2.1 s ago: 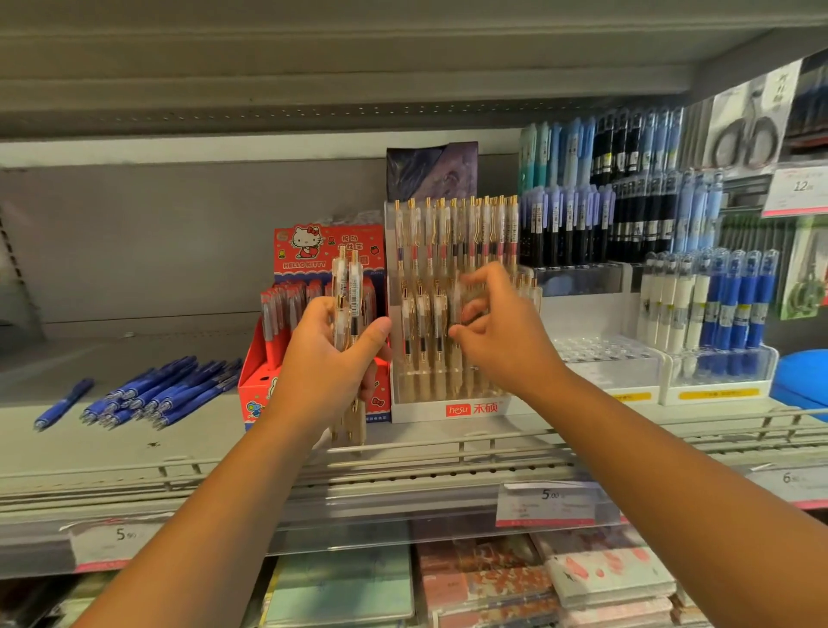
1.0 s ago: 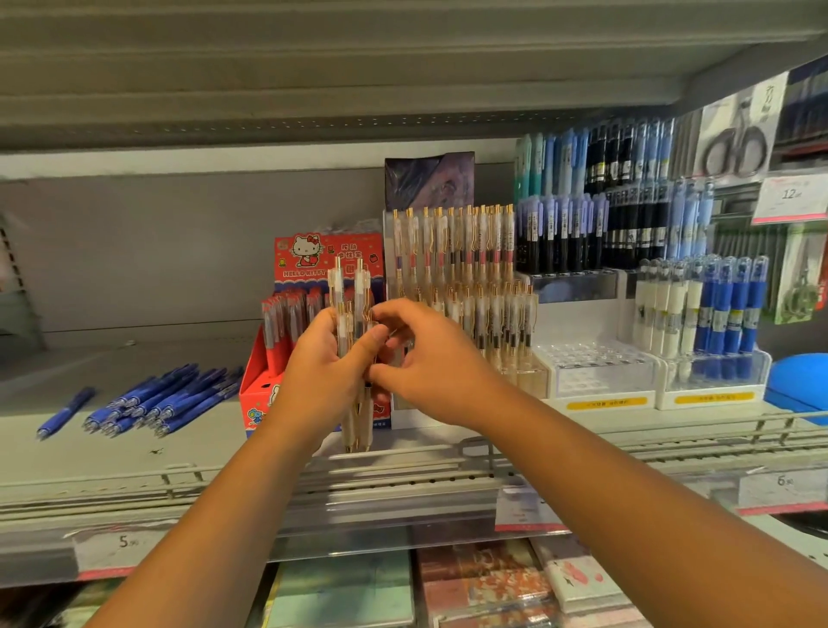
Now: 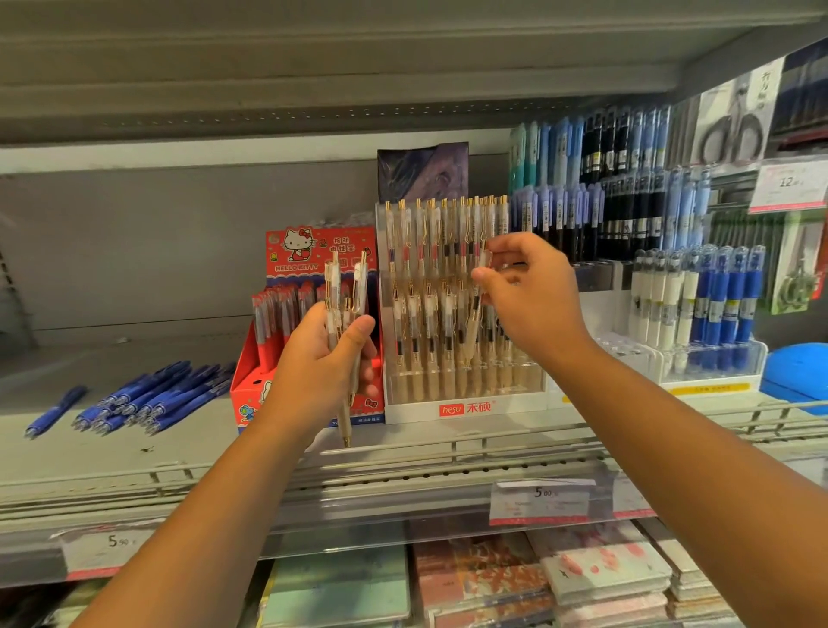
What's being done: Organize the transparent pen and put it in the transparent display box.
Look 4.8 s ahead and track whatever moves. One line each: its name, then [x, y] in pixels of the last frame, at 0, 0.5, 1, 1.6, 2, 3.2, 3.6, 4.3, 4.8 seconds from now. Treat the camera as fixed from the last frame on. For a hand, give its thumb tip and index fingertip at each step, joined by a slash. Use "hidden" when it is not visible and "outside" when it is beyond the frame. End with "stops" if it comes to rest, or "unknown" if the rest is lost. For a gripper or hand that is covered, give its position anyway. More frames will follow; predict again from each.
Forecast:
bunch of transparent pens: [344, 339] [347, 341] [348, 345] [344, 345] [343, 341] [351, 352] [349, 351] [353, 351] [357, 355]
transparent pen with gold clip: [476, 308] [462, 341] stops
transparent pen with gold clip: hidden [364, 321] [380, 322] [436, 306] [492, 305] hidden hidden [480, 341] [480, 341]
transparent pen with gold clip: hidden hidden hidden hidden hidden [377, 368] [406, 359] [511, 312] [494, 340]
transparent pen with gold clip: hidden hidden hidden hidden hidden [363, 326] [359, 328] [364, 325] [381, 326]
left hand: [361, 314]/[364, 317] [366, 318]/[372, 324] [383, 329]/[387, 321] [366, 317]/[378, 329] [364, 313]/[381, 322] [379, 332]/[401, 335] [375, 333]/[398, 329] [368, 333]/[393, 337] [382, 338]/[395, 349]
right hand: [475, 265]/[485, 242] [454, 310]/[468, 292] [387, 301]/[398, 284] [439, 270]/[453, 245] [490, 262]/[512, 245] [386, 314]/[385, 285] [408, 305]/[405, 286] [516, 266]/[524, 253] [486, 304]/[494, 290]

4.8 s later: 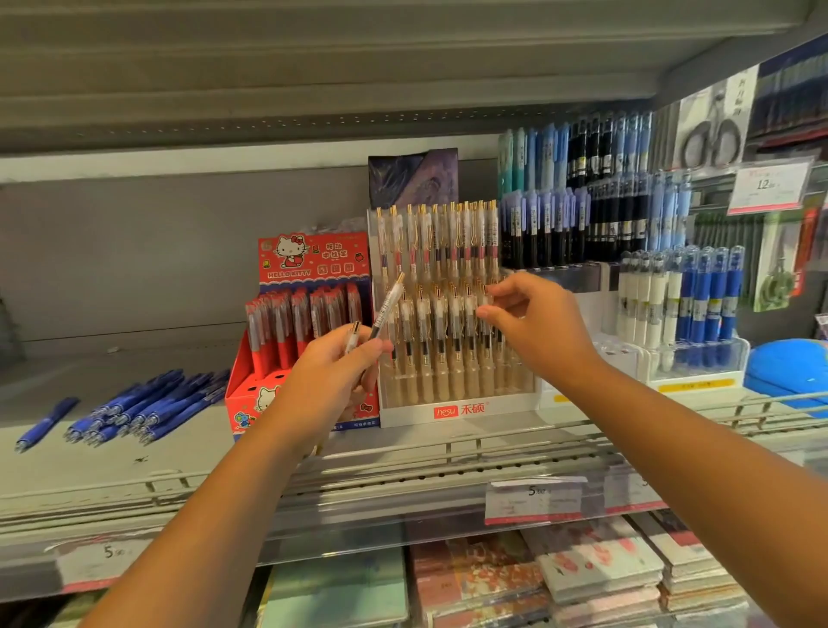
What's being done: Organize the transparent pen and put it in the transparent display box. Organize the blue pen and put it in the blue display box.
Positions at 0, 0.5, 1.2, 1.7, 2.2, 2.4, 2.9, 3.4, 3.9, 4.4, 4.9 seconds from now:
bunch of transparent pens: [352, 360] [380, 364] hidden hidden hidden hidden hidden hidden hidden hidden hidden
transparent pen with gold clip: [375, 330] [412, 310] [521, 295] [503, 340] [507, 338] hidden hidden hidden hidden hidden hidden
transparent pen with gold clip: [335, 387] [375, 374] [420, 350] [440, 351] [455, 346] [490, 322] [537, 300] [521, 339] [510, 341] hidden hidden
left hand: [377, 342]/[389, 353] [397, 339]/[423, 336] [432, 308]/[459, 312] [440, 319]/[462, 301] [451, 306]/[452, 297] [485, 291]/[486, 279] [482, 341]/[470, 260] [468, 346]/[458, 269] [426, 310]/[422, 262] [133, 409]/[144, 369] outside
right hand: [478, 307]/[486, 293] [433, 285]/[443, 274] [535, 260]/[541, 237] [503, 314]/[505, 294] [509, 309]/[518, 273] [480, 315]/[501, 280] [528, 288]/[548, 240] [516, 330]/[519, 292] [506, 310]/[507, 271] [207, 405]/[208, 370] [71, 399]/[92, 390]

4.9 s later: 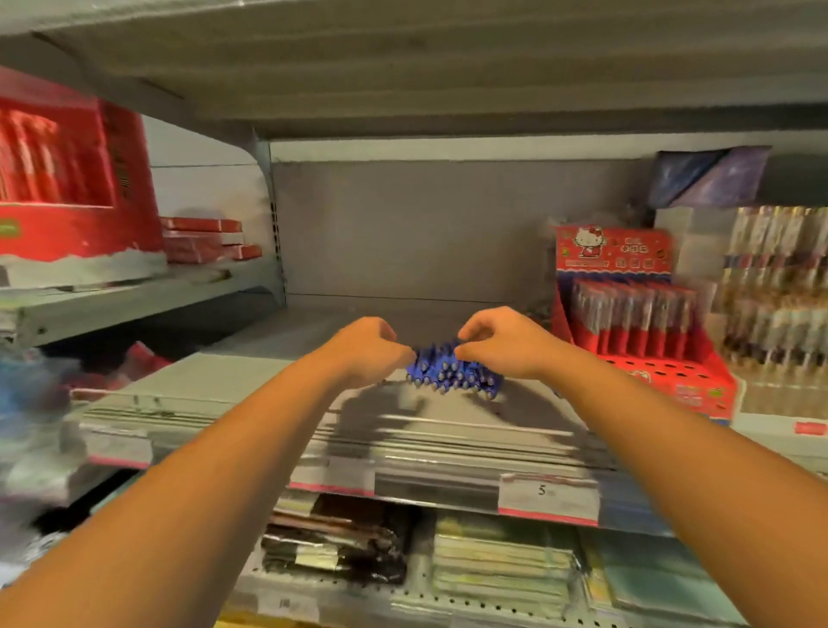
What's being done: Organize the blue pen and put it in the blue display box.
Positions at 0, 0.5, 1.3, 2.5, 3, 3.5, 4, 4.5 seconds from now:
bunch of blue pens: [436, 366] [426, 363] [419, 369] [415, 366] [405, 324] [517, 301] outside outside
blue retractable pen: hidden hidden hidden [460, 336] [452, 297] [582, 290] outside outside
left hand: [411, 355]/[398, 355] [436, 341]/[418, 374] [435, 358]/[421, 364] [420, 362]/[421, 344] [412, 336]/[405, 328] [544, 310]/[541, 298] outside outside
right hand: [455, 352]/[459, 346] [438, 352]/[448, 350] [441, 361]/[444, 359] [453, 335]/[455, 341] [458, 300]/[459, 282] [592, 280]/[583, 261] outside outside

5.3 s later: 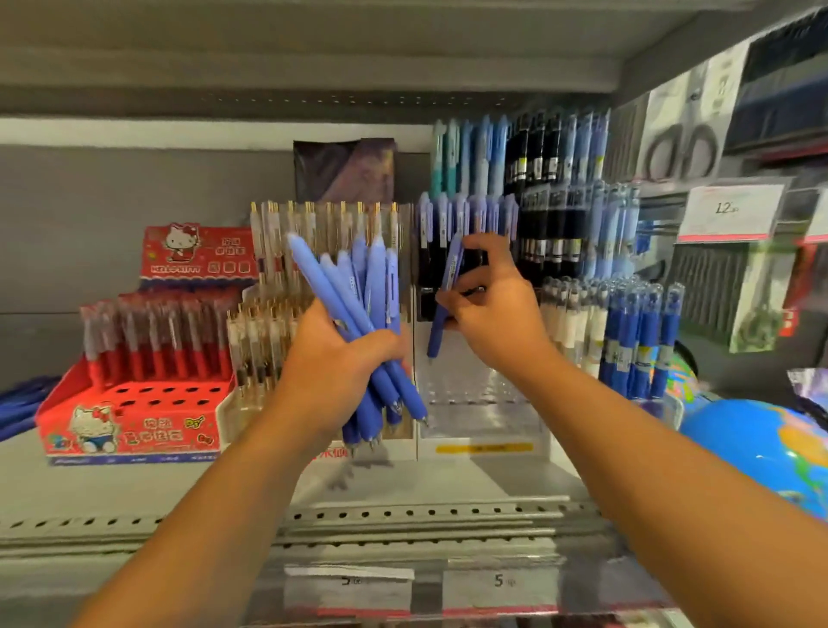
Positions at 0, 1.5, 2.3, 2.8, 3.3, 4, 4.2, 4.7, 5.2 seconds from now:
bunch of blue pens: [366, 339] [367, 370] stops
blue retractable pen: [444, 295] [410, 356] stops
blue retractable pen: hidden [378, 349] [457, 314] [438, 343] [429, 355] stops
blue retractable pen: hidden hidden hidden hidden hidden [408, 351] [430, 333] [474, 310] [462, 338]
left hand: [398, 334]/[379, 302] [406, 355]/[398, 315] [396, 354]/[392, 343] [405, 356]/[403, 332] [400, 354]/[384, 312] [398, 344]/[396, 343] [394, 355]/[392, 358] [396, 363]/[398, 312] [396, 365]/[393, 310]
right hand: [440, 291]/[457, 243] [396, 325]/[403, 302] [481, 269]/[476, 245] [455, 311]/[443, 291] [450, 289]/[456, 268] [421, 318]/[428, 298] [450, 295]/[453, 279] [476, 273]/[485, 255] [461, 317]/[470, 296]

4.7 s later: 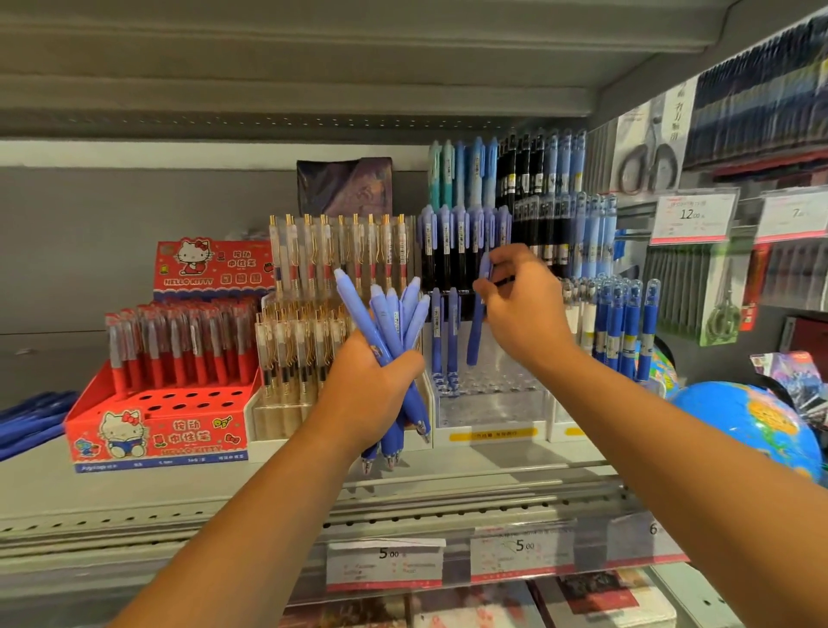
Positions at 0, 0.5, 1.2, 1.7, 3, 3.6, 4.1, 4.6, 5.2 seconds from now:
blue retractable pen: [479, 308] [467, 336] stops
blue retractable pen: hidden hidden [417, 348] [438, 335] [480, 344] stops
blue retractable pen: hidden hidden hidden hidden hidden [428, 356] [497, 289] [493, 317] [495, 336]
left hand: [413, 357]/[412, 311] [413, 359]/[406, 310] [419, 345]/[421, 329] [415, 353]/[410, 318] [417, 357]/[415, 345] [426, 353]/[412, 290] [410, 347]/[389, 328] [416, 349]/[422, 362] [412, 345]/[419, 369]
right hand: [479, 275]/[486, 259] [465, 317]/[472, 298] [424, 322]/[425, 314] [463, 289]/[458, 282] [462, 299]/[459, 285] [440, 322]/[440, 319] [514, 238]/[520, 221] [500, 285]/[497, 259] [519, 312]/[512, 248]

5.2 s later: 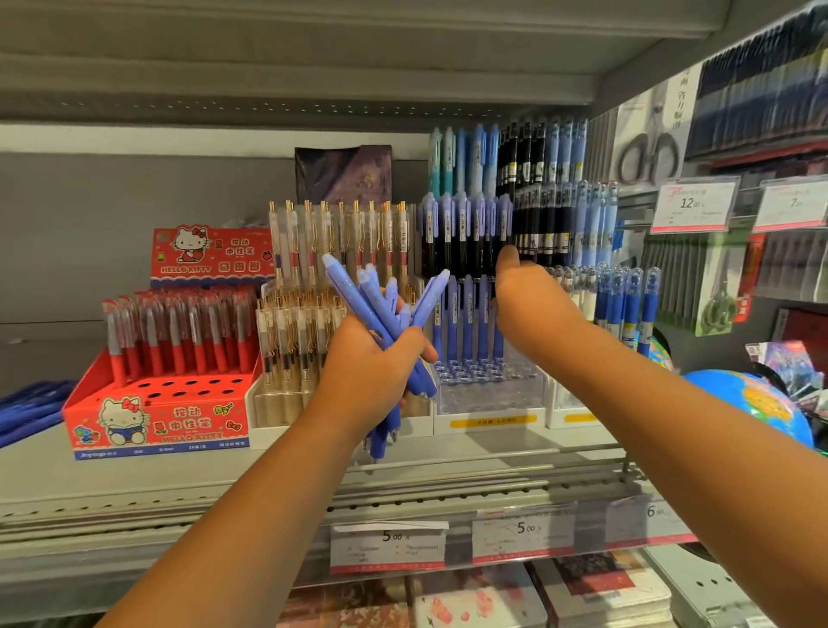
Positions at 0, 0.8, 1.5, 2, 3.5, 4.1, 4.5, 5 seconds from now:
blue retractable pen: [418, 320] [442, 303] [515, 293] [513, 328] [514, 352] hidden hidden hidden
blue retractable pen: hidden hidden hidden hidden [452, 294] [438, 329] [440, 328] hidden
left hand: [415, 332]/[421, 355] [411, 326]/[380, 279] [410, 337]/[396, 333] [415, 330]/[421, 362] [426, 308]/[360, 256] [413, 306]/[371, 270] [427, 312]/[370, 264] [432, 329]/[423, 298]
right hand: [520, 301]/[513, 236] [459, 272]/[450, 254] [521, 266]/[512, 228] [534, 293]/[519, 264] [448, 268]/[465, 232] [437, 309]/[438, 280] [442, 300]/[438, 276] [384, 296]/[394, 276]

